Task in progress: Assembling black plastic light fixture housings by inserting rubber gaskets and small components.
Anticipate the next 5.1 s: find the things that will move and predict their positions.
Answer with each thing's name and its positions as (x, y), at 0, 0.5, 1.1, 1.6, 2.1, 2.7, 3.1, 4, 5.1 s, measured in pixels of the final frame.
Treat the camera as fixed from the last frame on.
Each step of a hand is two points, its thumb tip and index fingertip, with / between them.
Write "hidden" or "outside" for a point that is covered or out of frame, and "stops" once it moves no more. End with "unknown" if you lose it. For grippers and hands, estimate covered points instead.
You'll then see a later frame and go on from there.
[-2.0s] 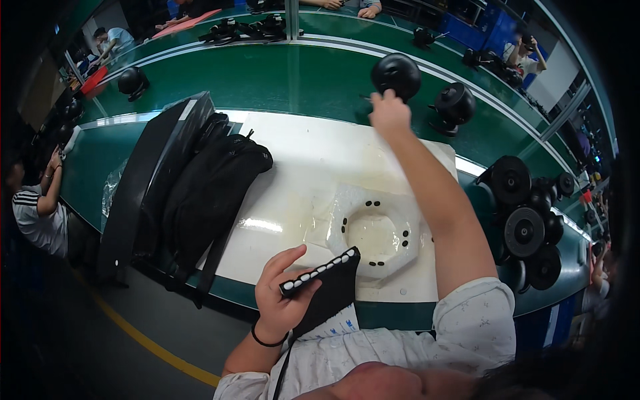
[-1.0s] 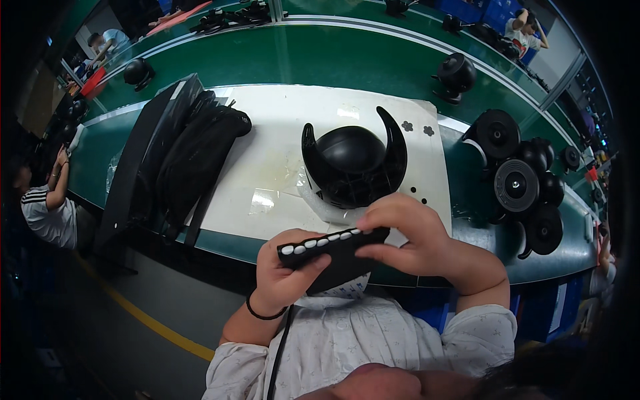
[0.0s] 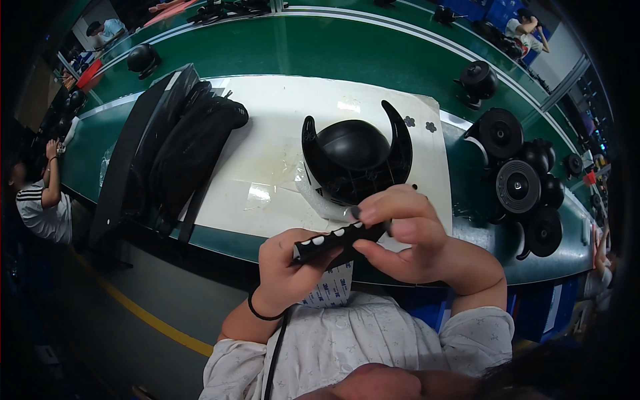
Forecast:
black sheet of adhesive rubber pads: (338, 245) (350, 236) (353, 228) (353, 230) (346, 231) (344, 232) (349, 230) (341, 233) (344, 234)
black round housing with crescent base: (353, 159) (349, 159) (345, 157) (351, 157) (353, 160) (354, 160) (352, 160) (352, 160) (337, 153)
left hand: (335, 248)/(327, 241) (339, 236)/(338, 224) (340, 227)/(349, 215) (343, 226)/(350, 215) (344, 221)/(344, 216) (342, 222)/(342, 218) (342, 233)/(339, 223) (346, 238)/(325, 239) (347, 232)/(336, 224)
right hand: (363, 246)/(373, 229) (395, 181)/(419, 109) (399, 205)/(400, 166) (399, 203)/(392, 162) (412, 178)/(411, 168) (411, 184)/(411, 166) (389, 232)/(397, 191) (357, 265)/(371, 269) (350, 238)/(313, 225)

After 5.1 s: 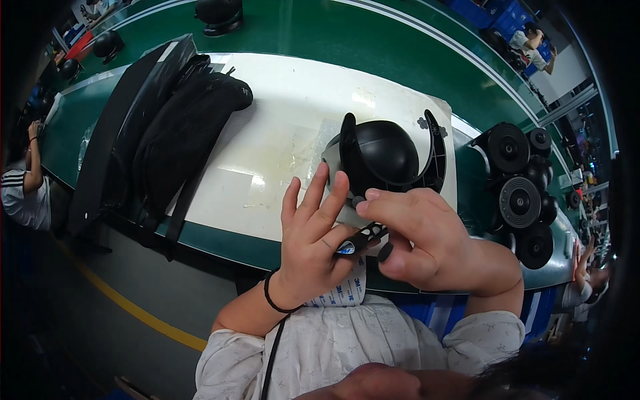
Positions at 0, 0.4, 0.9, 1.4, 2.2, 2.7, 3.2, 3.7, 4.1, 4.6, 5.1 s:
black sheet of adhesive rubber pads: (360, 241) (365, 238) (364, 238) (357, 238) (352, 238) (291, 225) (266, 221) (264, 216) (263, 222) (351, 259) (356, 267)
black round housing with crescent base: (380, 160) (374, 168) (367, 168) (376, 171) (369, 169) (455, 62) (479, 86) stops
black round housing with crescent base: (219, 12) (219, 12) (219, 12) (219, 12) (219, 12) (219, 12) (219, 12) outside (348, 7) (381, 167) (383, 165)
left hand: (363, 239)/(352, 230) (367, 240)/(350, 235) (367, 242)/(348, 234) (363, 238)/(345, 232) (358, 238)/(340, 232) (287, 231)/(270, 226) (262, 216)/(254, 205) (259, 205)/(248, 185) (257, 212)/(249, 191) (341, 269)/(345, 252) (354, 264)/(362, 246)
right hand: (378, 253)/(355, 245) (381, 136)/(383, 59) (377, 143)/(362, 94) (449, 123)/(447, 122) (444, 116)/(425, 114) (439, 66)/(439, 66) (275, 53)/(279, 42) (297, 52)/(302, 40) (336, 29)/(344, 24) (431, 132)/(415, 132) (375, 269)/(375, 255)

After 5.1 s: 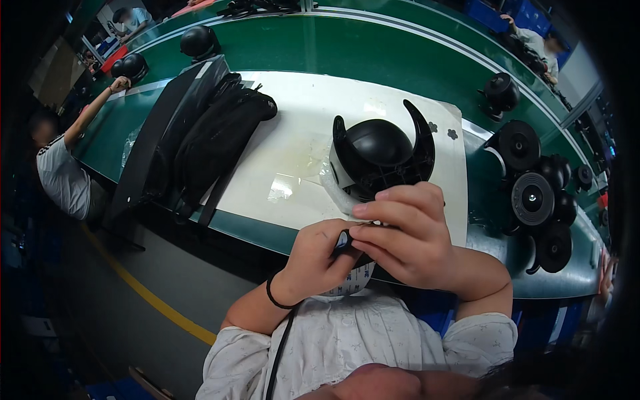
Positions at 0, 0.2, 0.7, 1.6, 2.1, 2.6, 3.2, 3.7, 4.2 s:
black sheet of adhesive rubber pads: (354, 246) (355, 245) (338, 242) (344, 237) (352, 228) (376, 225) (378, 225) (374, 226) (378, 222)
left hand: (357, 248)/(363, 231) (356, 245)/(360, 230) (334, 236)/(327, 216) (351, 244)/(343, 230) (358, 239)/(351, 229) (367, 226)/(375, 212) (368, 227)/(375, 214) (366, 226)/(374, 211) (371, 226)/(371, 213)
right hand: (368, 245)/(365, 230) (372, 245)/(370, 239) (384, 241)/(398, 174) (385, 258)/(383, 254) (387, 238)/(407, 222) (414, 178)/(430, 98) (425, 205)/(422, 153) (422, 217)/(420, 192) (436, 164)/(437, 164)

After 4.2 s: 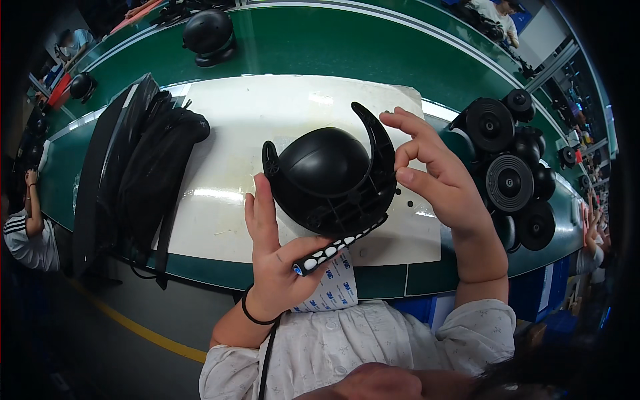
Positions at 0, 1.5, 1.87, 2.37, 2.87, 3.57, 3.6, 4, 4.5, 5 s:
black sheet of adhesive rubber pads: (338, 247) (321, 263) (315, 266) (325, 261) (335, 255) (334, 252) (332, 253) (324, 257) (322, 259) (281, 269)
black round housing with crescent base: (328, 178) (326, 180) (326, 180) (315, 176) (322, 176) (324, 179) (324, 178) (331, 178) (328, 179) (317, 73)
black round housing with crescent base: (209, 35) (209, 35) (209, 35) (209, 35) (209, 35) (209, 35) (209, 35) (209, 35) (209, 35) (331, 30)
left hand: (331, 250)/(328, 241) (334, 269)/(314, 261) (335, 269)/(315, 261) (338, 268)/(314, 259) (340, 264)/(321, 251) (340, 260)/(322, 251) (340, 261)/(321, 250) (333, 260)/(320, 250) (331, 262)/(321, 249) (286, 280)/(272, 263)
right hand: (399, 175)/(400, 173) (370, 271)/(370, 266) (351, 286)/(347, 306) (343, 225)/(344, 145) (338, 206)/(339, 105) (331, 175)/(309, 103) (339, 166)/(327, 96) (383, 119)/(378, 114) (391, 143)/(383, 109) (348, 14)/(335, 26)

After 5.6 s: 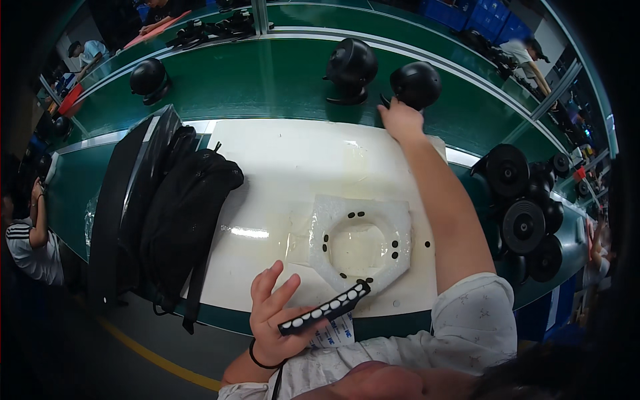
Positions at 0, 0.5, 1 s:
black sheet of adhesive rubber pads: (325, 309) (352, 347) (362, 331)
black round housing with crescent base: (415, 86) (388, 215) (384, 255)
left hand: (328, 321)/(313, 307) (349, 359)/(353, 328) (359, 335)/(354, 318)
right hand: (381, 107)/(389, 103) (445, 170)/(425, 170) (405, 333)/(421, 308)

